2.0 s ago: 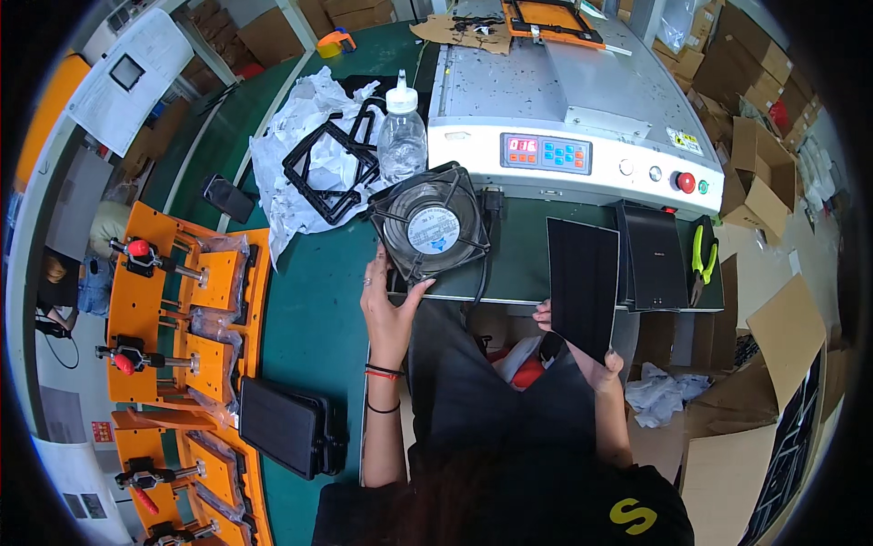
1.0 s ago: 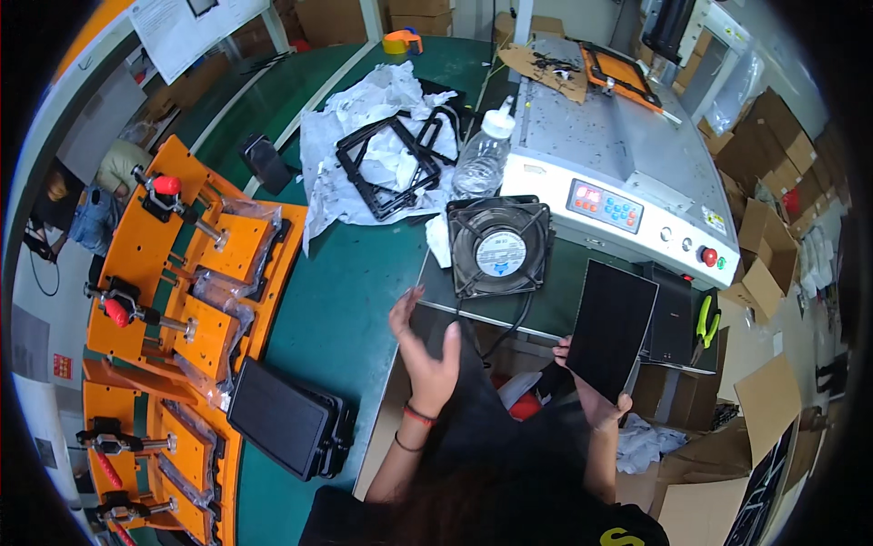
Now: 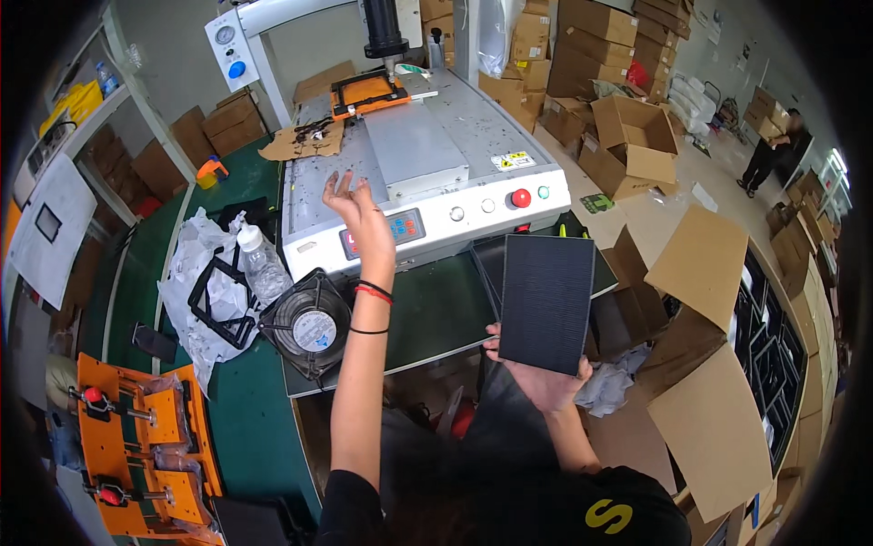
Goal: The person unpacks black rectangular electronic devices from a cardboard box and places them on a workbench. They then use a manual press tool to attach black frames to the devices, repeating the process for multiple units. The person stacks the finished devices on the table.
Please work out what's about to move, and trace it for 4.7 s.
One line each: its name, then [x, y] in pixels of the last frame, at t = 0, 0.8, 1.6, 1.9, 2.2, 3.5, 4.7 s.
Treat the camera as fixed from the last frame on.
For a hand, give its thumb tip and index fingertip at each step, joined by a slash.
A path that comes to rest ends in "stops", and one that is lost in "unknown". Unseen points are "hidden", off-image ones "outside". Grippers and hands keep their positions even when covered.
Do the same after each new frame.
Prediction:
flat black rectangular panel: [547, 303] hidden [514, 306] [513, 306] [513, 306] [602, 168] [579, 266]
left hand: [362, 179]/[341, 173] [364, 185]/[342, 174] [367, 186]/[346, 173] [367, 186]/[347, 173] [368, 185]/[348, 173] [375, 186]/[352, 170] [377, 188]/[356, 173]

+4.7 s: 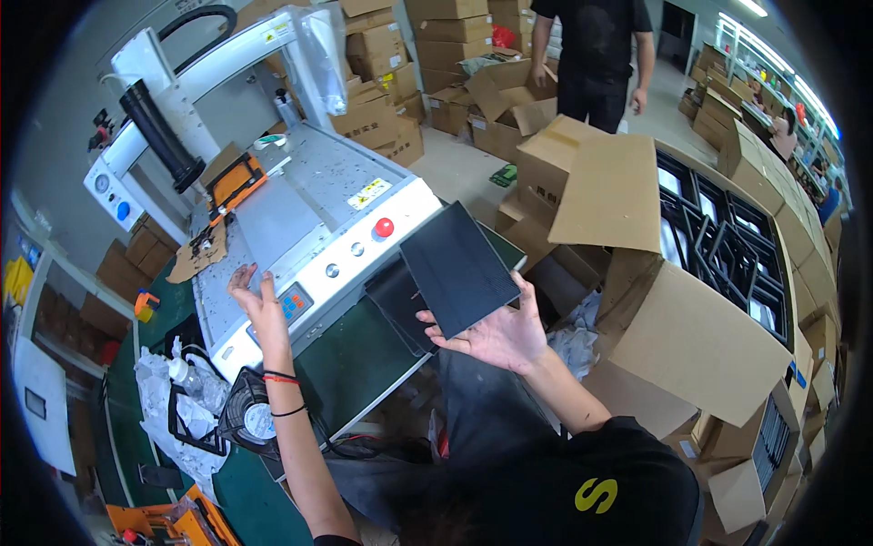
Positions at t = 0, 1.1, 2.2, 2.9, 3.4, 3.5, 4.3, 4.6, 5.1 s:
flat black rectangular panel: [458, 269] [453, 290] [465, 284] [465, 280] [454, 289] [450, 296] [439, 336] [445, 323] [465, 315]
black rectangular plastic frame: [233, 182] [233, 182] [233, 182] [233, 182] [233, 182] [233, 182] [233, 182] [247, 197] [241, 204]
left hand: [264, 275]/[243, 268] [278, 264]/[253, 262] [355, 322]/[327, 307] [315, 303]/[278, 289] [220, 268]/[220, 271] [227, 264]/[226, 266] [208, 238]/[198, 254] [232, 190]/[188, 223] [260, 198]/[198, 207]
right hand: [518, 265]/[434, 288] [522, 290]/[434, 312] [516, 291]/[437, 305] [529, 290]/[441, 305] [517, 295]/[432, 315] [515, 297]/[431, 318] [510, 354]/[417, 360] [514, 341]/[424, 351] [533, 333]/[444, 339]

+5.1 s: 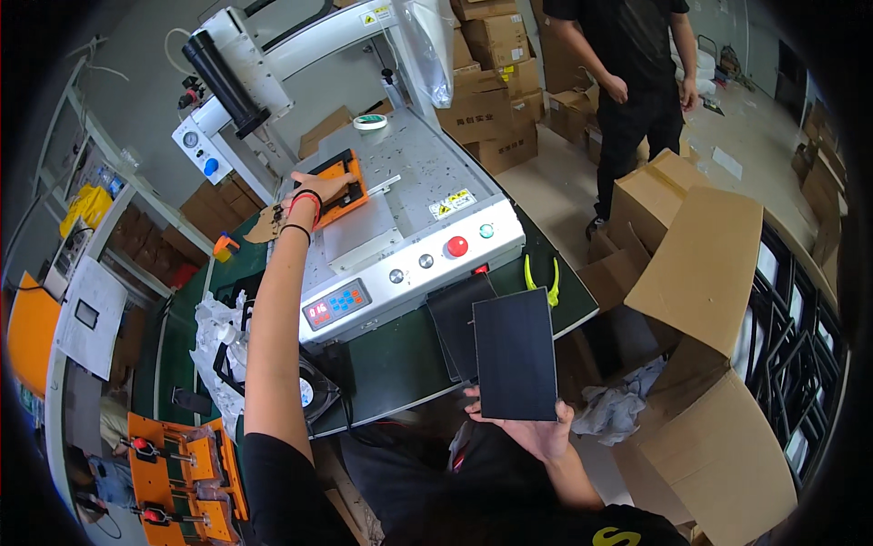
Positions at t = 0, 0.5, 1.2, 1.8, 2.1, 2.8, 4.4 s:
flat black rectangular panel: [516, 356] [481, 327] [473, 318] stops
black rectangular plastic frame: [331, 184] [354, 363] [385, 407] [518, 422] [521, 467] [440, 449] [383, 451]
left hand: [355, 178]/[292, 174] [391, 394]/[319, 357] [399, 452]/[350, 394] [410, 422]/[535, 431] [426, 459]/[560, 468] [371, 461]/[494, 421] [337, 479]/[425, 425]
right hand: [568, 403]/[488, 372] [488, 377]/[482, 316] [434, 397]/[469, 324] [575, 429]/[480, 288] [633, 444]/[622, 332] unknown

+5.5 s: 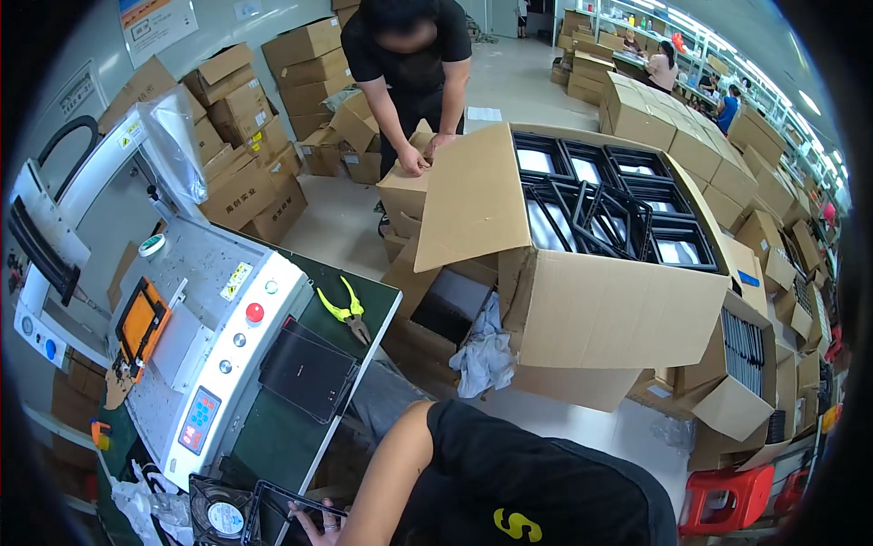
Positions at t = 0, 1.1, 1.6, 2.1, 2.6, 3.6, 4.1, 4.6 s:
flat black rectangular panel: [310, 371] [310, 371] [311, 367] [284, 462] [291, 464] [341, 460] [334, 473] [317, 516]
black rectangular plastic frame: [297, 516] [298, 515] [281, 488] [270, 474] [280, 474] [328, 466] [321, 478] [303, 525]
left hand: [292, 508]/[290, 491] outside/[283, 482] [268, 537]/[269, 446] [273, 534]/[258, 442] [271, 503]/[269, 441] [323, 490]/[311, 475] [304, 496]/[313, 497] [273, 538]/[269, 526]
right hand: outside [322, 422]/[307, 374] [341, 402]/[329, 342] [340, 512]/[297, 467] [338, 515]/[303, 469] [342, 444]/[333, 435] [333, 467]/[318, 450] [277, 497]/[273, 492]

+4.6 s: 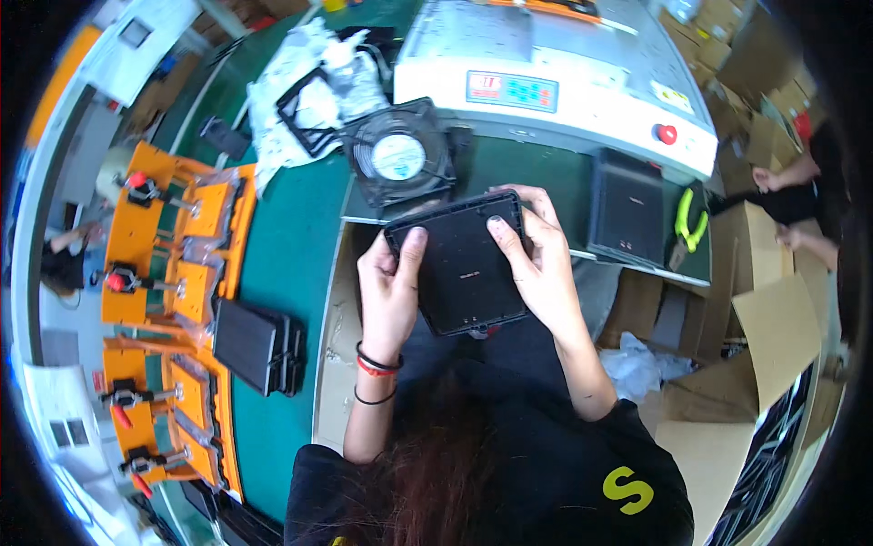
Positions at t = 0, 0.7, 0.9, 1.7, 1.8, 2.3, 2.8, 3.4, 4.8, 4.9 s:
flat black rectangular panel: [462, 265] [371, 258] [360, 263] [287, 223] [292, 217] [257, 217] [321, 259] [356, 266] [277, 194] [281, 188]
black rectangular plastic frame: [462, 263] [372, 256] [362, 261] [289, 222] [295, 217] [259, 216] [325, 258] [359, 266] [278, 194] [281, 188]
black framed rectangular device: hidden hidden hidden hidden hidden [198, 225] [217, 219] [217, 210] [284, 252] [284, 252]
clear plastic bag: [225, 202] [225, 202] [225, 202] [225, 202] [225, 202] [225, 202] [225, 202] [211, 215] [223, 215] [218, 215]
red-handled toggle clamp with orange press plate: [140, 187] [140, 187] [140, 187] [140, 187] [140, 187] [136, 176] [113, 185] stops
left hand: [421, 232]/[429, 218] [349, 276]/[347, 247] [340, 283]/[339, 254] [176, 157]/[171, 135] [166, 143]/[166, 125] [102, 124]/[100, 138] [247, 214]/[244, 213] [239, 213]/[233, 207] [210, 228]/[200, 224] [201, 219]/[195, 213]
right hand: [493, 225]/[489, 214] [400, 294]/[416, 213] [398, 296]/[418, 210] [320, 253]/[305, 248] [324, 257]/[308, 253] [285, 232]/[275, 237] [363, 299]/[346, 295] [394, 309]/[376, 306] [294, 201]/[287, 210] [298, 200]/[291, 208]

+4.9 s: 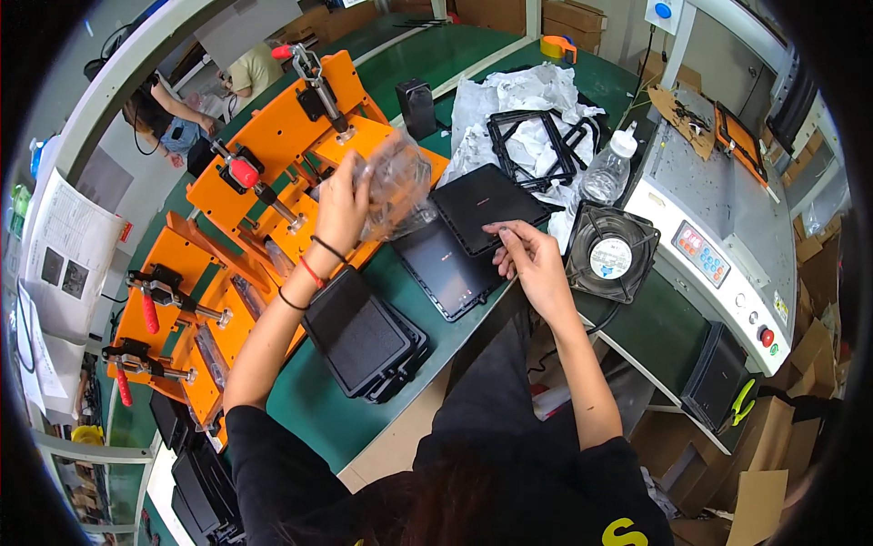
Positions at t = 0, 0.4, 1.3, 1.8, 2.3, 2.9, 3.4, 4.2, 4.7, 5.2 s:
flat black rectangular panel: [488, 209] [470, 201] hidden hidden hidden hidden hidden hidden hidden hidden
black rectangular plastic frame: [488, 209] [470, 201] hidden hidden hidden hidden hidden hidden hidden hidden
clear plastic bag: [391, 184] [324, 138] [323, 218] [408, 201] [402, 192] [376, 185] [371, 192] hidden hidden hidden
red-handled toggle clamp with orange press plate: [308, 68] [308, 68] [308, 68] [308, 68] [308, 68] [308, 68] [308, 68] [343, 63] hidden hidden
left hand: [369, 174]/[361, 163] [245, 162]/[247, 150] [287, 271]/[285, 256] [399, 276]/[396, 234] [394, 214]/[377, 196] [355, 197]/[332, 178] [342, 188]/[311, 173] [475, 288]/[511, 245] [705, 117]/[690, 105] [727, 199]/[723, 167]
right hand: [501, 232]/[484, 233] [477, 219]/[460, 221] [414, 156]/[395, 180] [417, 166]/[417, 157] [402, 152]/[411, 141] [367, 124]/[376, 134] [320, 28]/[328, 30] [321, 93]/[334, 82] outside unknown

